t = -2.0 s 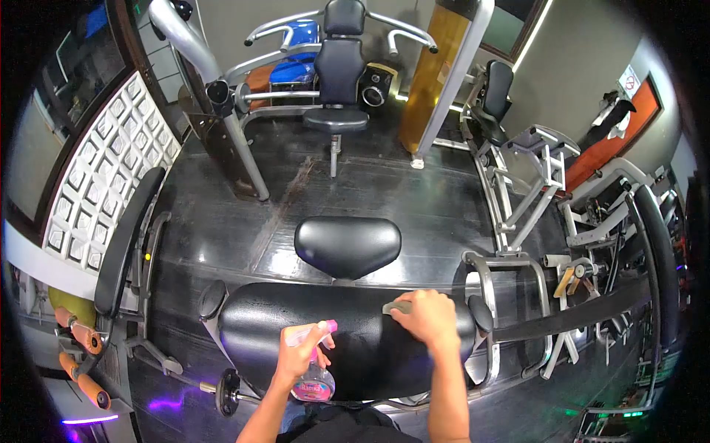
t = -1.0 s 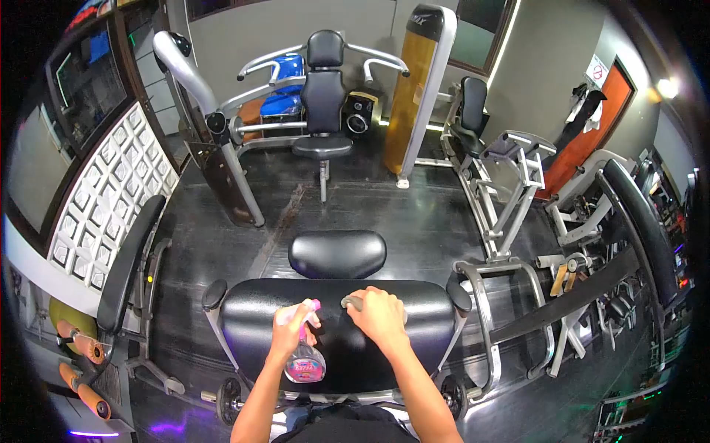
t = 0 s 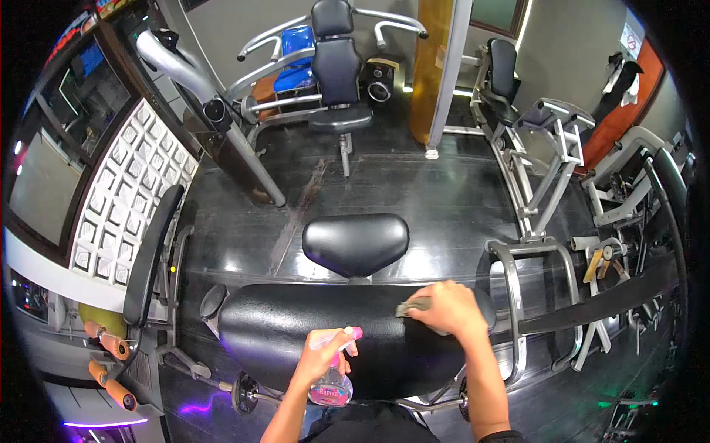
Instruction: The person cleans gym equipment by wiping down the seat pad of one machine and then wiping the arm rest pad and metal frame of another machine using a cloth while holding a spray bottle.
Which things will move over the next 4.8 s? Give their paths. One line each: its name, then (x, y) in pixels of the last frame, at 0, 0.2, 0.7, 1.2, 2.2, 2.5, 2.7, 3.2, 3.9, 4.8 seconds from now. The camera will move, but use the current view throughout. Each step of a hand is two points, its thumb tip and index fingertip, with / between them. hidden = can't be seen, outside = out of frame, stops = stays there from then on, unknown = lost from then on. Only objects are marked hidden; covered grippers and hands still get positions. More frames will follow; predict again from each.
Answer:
pink spray bottle: (332, 380) (333, 379) (335, 378) (336, 376) (333, 379) (334, 376) (334, 379) (374, 387) (377, 385) (405, 378)
gray-green cleaning cloth: (413, 306) (411, 298) (411, 290) (386, 284) (444, 301) (448, 359) (439, 388) (445, 317) (453, 306) (432, 282)
left hand: (348, 328)/(354, 346) (347, 328)/(353, 349) (347, 329)/(353, 349) (345, 328)/(352, 350) (349, 323)/(357, 337) (352, 320)/(364, 326) (363, 328)/(368, 337) (388, 327)/(396, 342) (381, 331)/(387, 346) (415, 330)/(417, 347)
right hand: (411, 311)/(415, 301) (410, 301)/(414, 293) (409, 293)/(411, 285) (385, 285)/(385, 276) (442, 306)/(450, 294) (450, 341)/(450, 330) (449, 370)/(446, 358) (446, 319)/(446, 307) (454, 307)/(451, 298) (435, 282)/(435, 273)

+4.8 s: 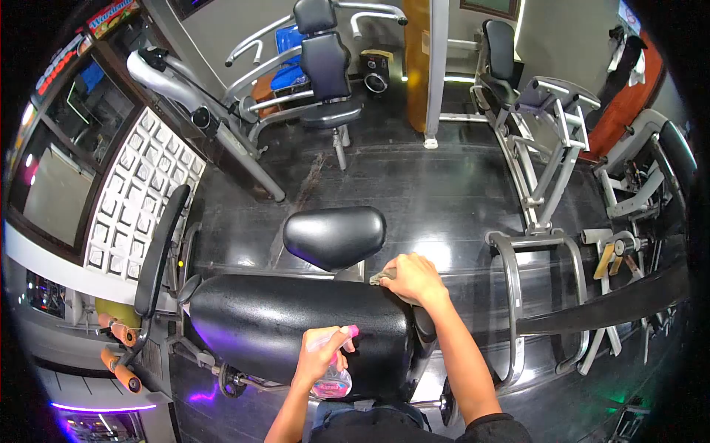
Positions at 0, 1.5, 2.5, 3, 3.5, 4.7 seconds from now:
pink spray bottle: (332, 373) (283, 390) (233, 362) (223, 354) (215, 352) (192, 354)
gray-green cleaning cloth: (384, 278) (395, 342) (298, 344) (335, 349) (298, 354) (258, 335)
left hand: (346, 327)/(351, 345) (307, 350)/(309, 366) (254, 334)/(262, 349) (244, 329)/(252, 343) (236, 334)/(242, 346) (202, 326)/(211, 339)
right hand: (385, 279)/(389, 269) (392, 343)/(400, 333) (297, 347)/(301, 338) (332, 345)/(343, 339) (296, 356)/(305, 349) (256, 332)/(258, 324)

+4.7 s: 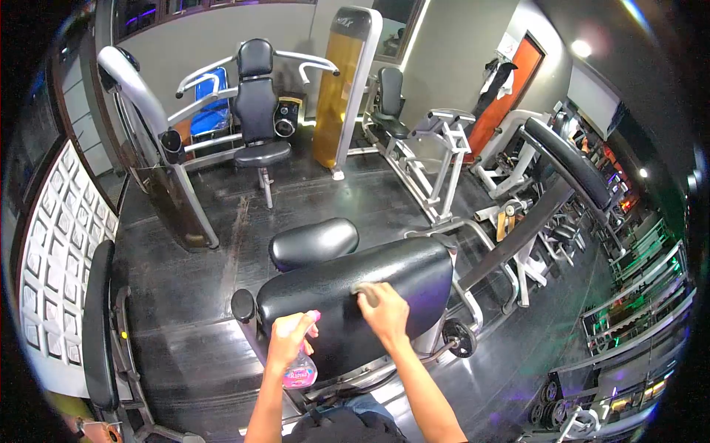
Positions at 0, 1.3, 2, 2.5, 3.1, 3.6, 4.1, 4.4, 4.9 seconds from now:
pink spray bottle: (298, 363) (311, 395) (275, 390) (240, 375) (233, 367) (228, 373) (230, 381) (228, 387) (229, 388)
gray-green cleaning cloth: (366, 293) (375, 291) (358, 300) (290, 320) (307, 309) (287, 339) (267, 325) (290, 359) (294, 330)
left hand: (314, 311)/(315, 330) (300, 349)/(308, 358) (272, 345)/(280, 357) (246, 330)/(255, 343) (241, 327)/(250, 340) (235, 332)/(243, 346) (235, 341)/(244, 355) (232, 346)/(241, 360) (235, 346)/(243, 360)
right hand: (362, 293)/(362, 284) (374, 293)/(376, 282) (358, 302)/(359, 289) (288, 324)/(288, 309) (304, 308)/(307, 297) (289, 342)/(285, 326) (269, 332)/(265, 318) (293, 367)/(284, 354) (297, 335)/(295, 322)

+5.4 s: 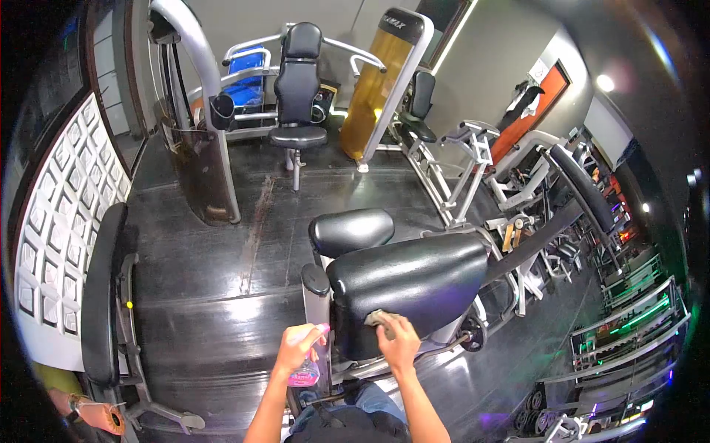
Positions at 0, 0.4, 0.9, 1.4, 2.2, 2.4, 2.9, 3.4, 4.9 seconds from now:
pink spray bottle: (304, 367) (314, 369) (328, 374) (364, 367) (406, 351) (413, 347) (425, 338) (435, 331) (454, 319)
gray-green cleaning cloth: (378, 321) (381, 308) (425, 307) (390, 320) (429, 307) (460, 289) (438, 302) (463, 279) (481, 274)
left hand: (322, 326)/(323, 340) (332, 329)/(332, 343) (346, 335)/(345, 349) (375, 326)/(373, 340) (411, 313)/(410, 324) (418, 309)/(417, 321) (428, 304)/(427, 315) (438, 299)/(437, 311) (460, 295)/(458, 304)
right hand: (381, 325)/(382, 312) (381, 310)/(385, 299) (427, 309)/(429, 299) (390, 324)/(391, 311) (429, 310)/(430, 299) (460, 291)/(462, 281) (438, 306)/(439, 294) (462, 282)/(465, 272) (482, 269)/(481, 266)

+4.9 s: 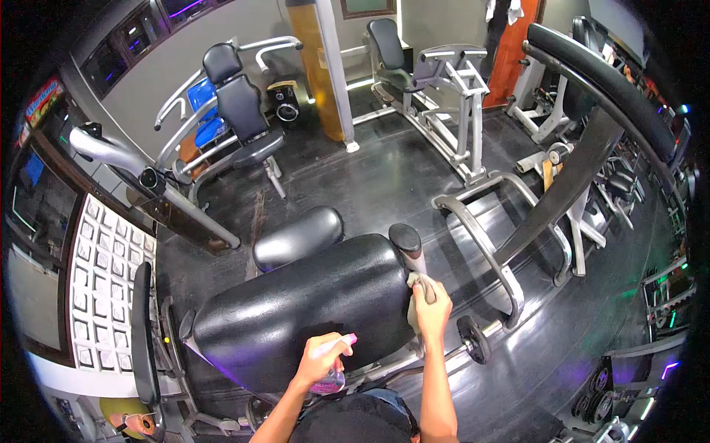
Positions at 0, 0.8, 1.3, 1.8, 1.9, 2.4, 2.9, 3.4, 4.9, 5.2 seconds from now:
pink spray bottle: (328, 374) (329, 382) (324, 389) (306, 397) (302, 398) (279, 403) (259, 410) (245, 416) (212, 413) (208, 414)
gray-green cleaning cloth: (419, 290) (418, 319) (394, 332) (358, 337) (344, 347) (379, 336) (320, 362) (297, 361) (236, 376) (244, 377)
left hand: (348, 339)/(350, 350) (348, 344)/(347, 357) (339, 352)/(341, 364) (317, 360)/(320, 372) (312, 362)/(317, 373) (288, 367)/(293, 379) (263, 377)/(271, 388) (244, 383)/(253, 395) (211, 387)/(220, 393) (204, 387)/(213, 394)
right hand: (419, 283)/(423, 274) (416, 314)/(424, 304) (394, 334)/(398, 323) (358, 342)/(362, 331) (344, 351)/(346, 341) (376, 336)/(382, 327) (323, 366)/(322, 355) (294, 363)/(298, 353) (238, 379)/(237, 371) (246, 378)/(243, 370)

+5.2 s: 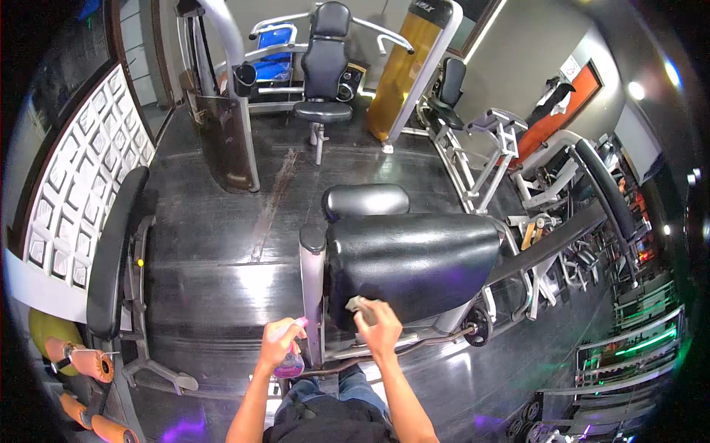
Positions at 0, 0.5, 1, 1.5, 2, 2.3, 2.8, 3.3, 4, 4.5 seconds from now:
pink spray bottle: (290, 359) (283, 360) (275, 359) (270, 360) (277, 357) (279, 357) (292, 358) (312, 352) (347, 340) (373, 335)
gray-green cleaning cloth: (361, 308) (343, 327) (358, 293) (338, 312) (338, 312) (338, 320) (399, 310) (386, 316) (378, 315) (438, 301)
left hand: (300, 320)/(304, 331) (288, 322)/(294, 334) (274, 320)/(283, 333) (271, 322)/(278, 334) (282, 320)/(288, 332) (286, 320)/(290, 333) (308, 324)/(308, 338) (327, 317)/(328, 329) (369, 308)/(367, 317) (394, 302)/(390, 313)
right hand: (361, 310)/(366, 299) (344, 331)/(344, 319) (336, 292)/(336, 282) (340, 324)/(332, 312) (337, 319)/(337, 304) (333, 328)/(332, 314) (395, 310)/(405, 303) (384, 320)/(389, 310) (373, 322)/(380, 312) (437, 302)/(443, 295)

